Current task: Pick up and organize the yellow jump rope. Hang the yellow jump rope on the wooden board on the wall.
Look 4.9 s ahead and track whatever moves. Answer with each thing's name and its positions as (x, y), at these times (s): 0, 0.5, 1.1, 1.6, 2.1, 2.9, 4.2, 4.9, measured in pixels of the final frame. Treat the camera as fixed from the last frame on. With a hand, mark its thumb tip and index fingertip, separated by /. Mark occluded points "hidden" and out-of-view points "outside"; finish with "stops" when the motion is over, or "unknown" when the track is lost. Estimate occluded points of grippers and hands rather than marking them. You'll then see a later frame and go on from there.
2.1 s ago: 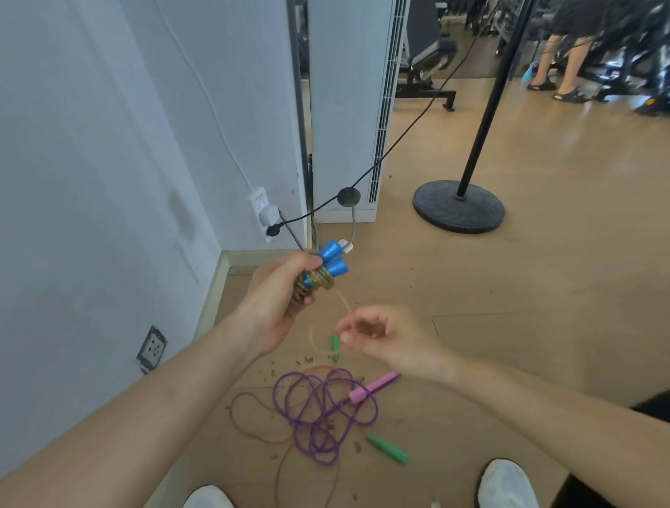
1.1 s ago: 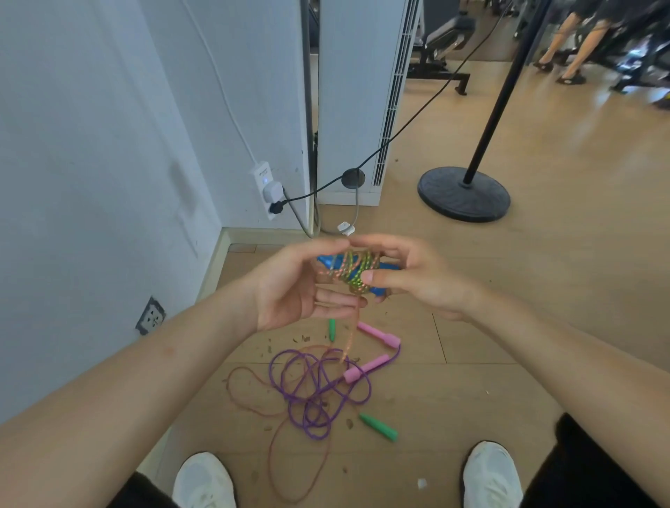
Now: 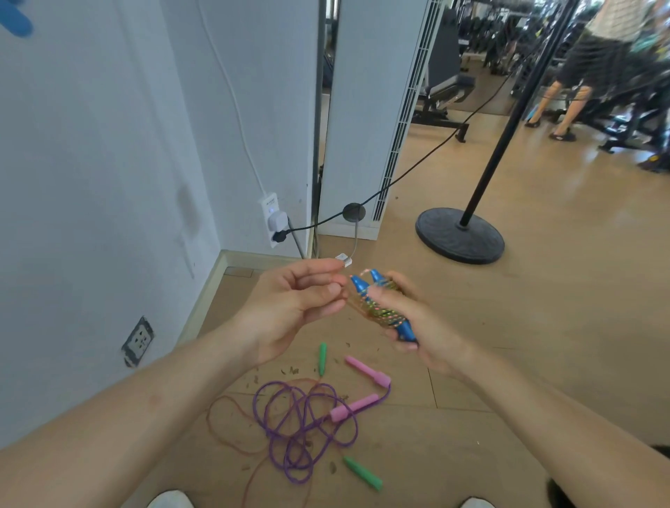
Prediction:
yellow jump rope with blue handles: (383, 307) (392, 314) (382, 322) (381, 323) (375, 328) (363, 323) (324, 307) (163, 155)
left hand: (336, 295)/(342, 268) (335, 287)/(337, 271) (335, 283)/(348, 264) (335, 324)/(347, 312) (333, 323)/(348, 311) (307, 267)/(314, 274) (310, 261)/(317, 251) outside
right hand: (364, 293)/(364, 283) (378, 308)/(365, 298) (369, 327)/(355, 308) (362, 344)/(350, 322) (356, 345)/(347, 327) (350, 334)/(342, 296) (324, 258)/(321, 254) outside

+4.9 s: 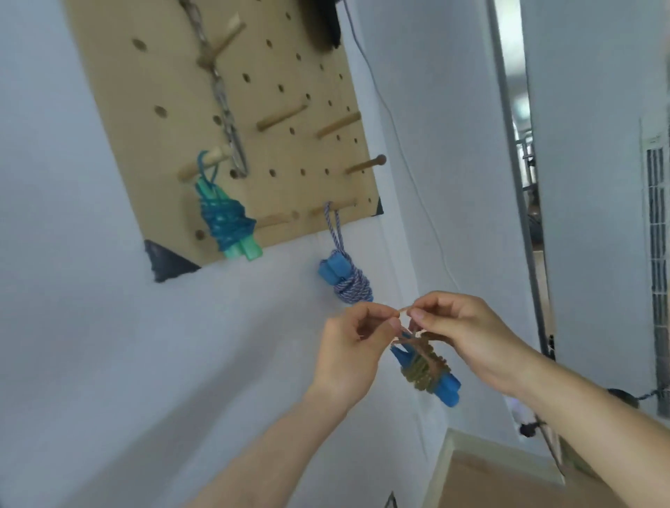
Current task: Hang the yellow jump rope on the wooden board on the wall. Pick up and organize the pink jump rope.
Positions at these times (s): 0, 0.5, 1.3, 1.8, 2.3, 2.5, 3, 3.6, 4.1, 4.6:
yellow jump rope with blue handles: (424, 366) (347, 269) (345, 186) (328, 167) (316, 188) (300, 166) (300, 166) hidden hidden hidden
left hand: (392, 323)/(398, 321) (297, 208)/(302, 204) (285, 121)/(295, 107) (281, 104)/(288, 94) (283, 122)/(296, 100) (348, 159)/(359, 152) (474, 447)/(477, 453) outside outside outside
right hand: (412, 316)/(406, 319) (320, 208)/(319, 207) (312, 119)/(319, 116) (313, 108)/(311, 100) (334, 153)/(331, 130) (374, 185)/(368, 167) (532, 437)/(528, 431) outside outside outside

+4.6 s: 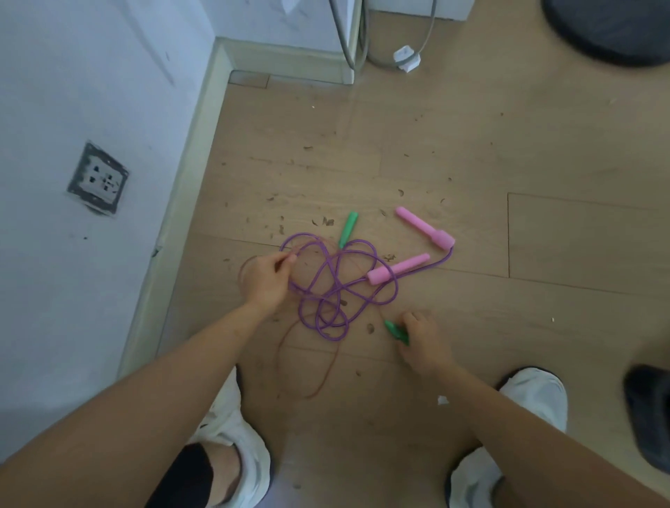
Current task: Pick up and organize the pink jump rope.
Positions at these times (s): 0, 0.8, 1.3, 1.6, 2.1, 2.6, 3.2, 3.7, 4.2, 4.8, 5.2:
pink jump rope with green handles: (319, 299) (338, 258) hidden hidden hidden hidden hidden hidden hidden hidden hidden
left hand: (296, 251)/(295, 262) (310, 90)/(331, 105) unknown
right hand: (402, 346)/(402, 333) (431, 237)/(430, 223) (575, 77)/(549, 82) (506, 162)/(482, 23) (486, 22)/(461, 51) outside outside/(534, 37) outside/(539, 78) (642, 62)/(529, 39) (664, 75)/(534, 47) (625, 127)/(510, 84)

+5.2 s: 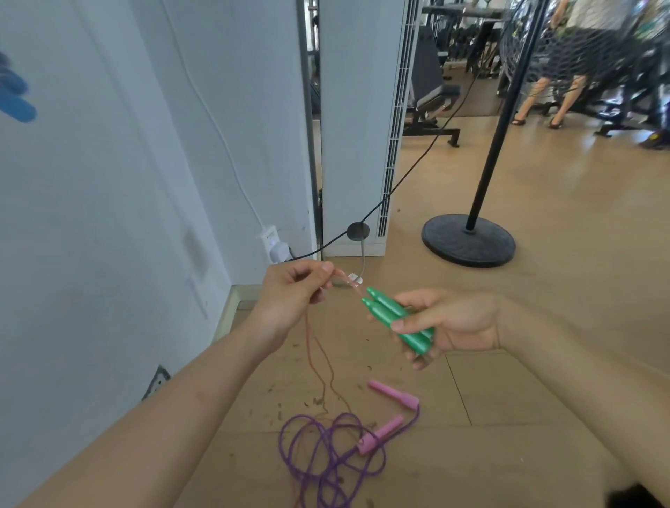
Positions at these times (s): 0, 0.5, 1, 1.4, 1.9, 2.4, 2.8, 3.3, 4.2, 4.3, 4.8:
pink jump rope with green handles: (389, 316) (386, 269) (386, 273) (397, 283) (379, 333) (384, 296) (418, 253) (389, 309) (393, 266) (388, 280) (387, 322)
left hand: (328, 264)/(342, 278) (323, 275)/(333, 273) (365, 297)/(361, 302) (359, 317)/(358, 316) (359, 303)/(362, 300) (349, 283)/(355, 282) (365, 314)/(370, 305) (363, 304)/(368, 305) (360, 316)/(373, 311) (365, 328)/(374, 322) (355, 318)/(358, 316)
right hand: (393, 334)/(371, 323) (388, 279)/(368, 280) (393, 278)/(362, 283) (398, 295)/(401, 296) (384, 339)/(381, 330) (381, 307)/(385, 312) (423, 255)/(417, 252) (400, 315)/(398, 303) (404, 270)/(402, 265) (402, 282)/(405, 275) (390, 328)/(380, 310)

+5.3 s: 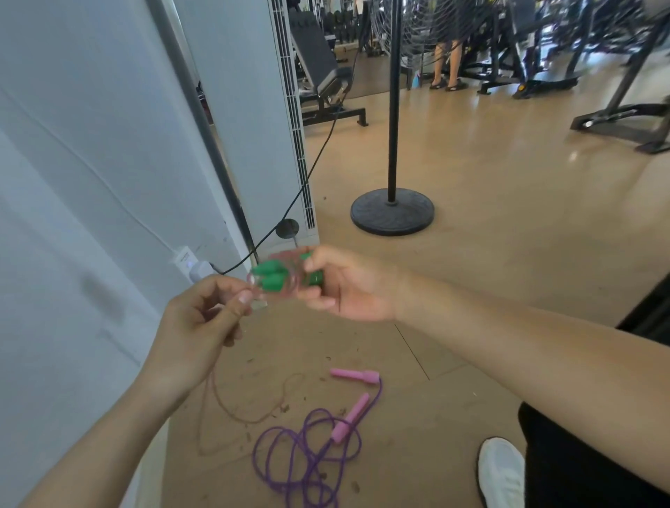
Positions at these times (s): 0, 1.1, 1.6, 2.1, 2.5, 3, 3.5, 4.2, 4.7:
pink jump rope with green handles: (287, 273) (298, 348) (279, 326) (275, 318) (223, 280) (231, 300) (283, 350) (250, 283) (223, 286)
left hand: (247, 295)/(250, 298) (260, 342)/(261, 328) (248, 308)/(260, 300) (282, 341)/(277, 299) (240, 288)/(222, 269) (252, 312)/(234, 276) (282, 373)/(297, 337) (258, 314)/(252, 273) (234, 295)/(221, 285)
right hand: (298, 275)/(274, 271) (310, 339)/(296, 330) (293, 324)/(284, 312) (282, 317)/(276, 310) (281, 335)/(272, 328) (292, 296)/(287, 311) (308, 289)/(302, 288) (314, 287)/(310, 287) (292, 315)/(287, 327)

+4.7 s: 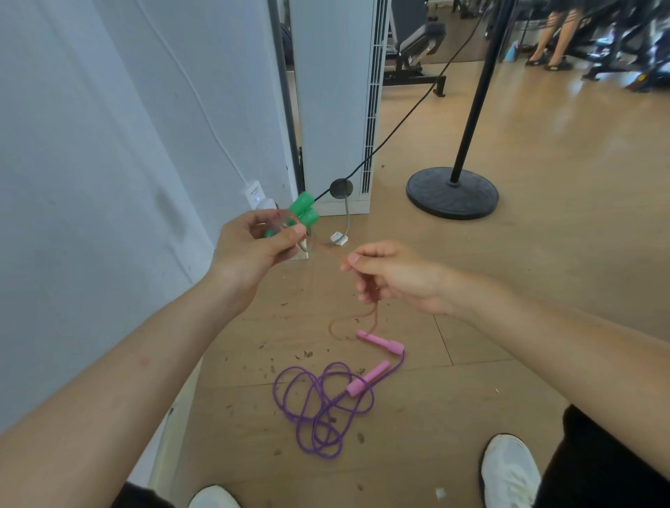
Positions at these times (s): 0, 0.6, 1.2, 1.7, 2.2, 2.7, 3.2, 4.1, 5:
pink jump rope with green handles: (291, 220) (292, 243) (334, 258) (295, 215) (310, 253) (343, 285) (322, 258) (328, 265) (344, 245)
left hand: (300, 231)/(288, 219) (305, 259)/(298, 225) (326, 292)/(343, 247) (298, 217)/(302, 206) (327, 276)/(320, 235) (366, 302)/(359, 283) (331, 234)/(333, 239) (330, 232)/(289, 171) (329, 247)/(338, 254)
right hand: (349, 262)/(342, 272) (353, 258)/(348, 258) (376, 236)/(373, 233) (364, 258)/(353, 263) (363, 272)/(353, 272) (369, 243)/(359, 239) (365, 224)/(366, 214) (340, 275)/(321, 226) (347, 255)/(344, 227)

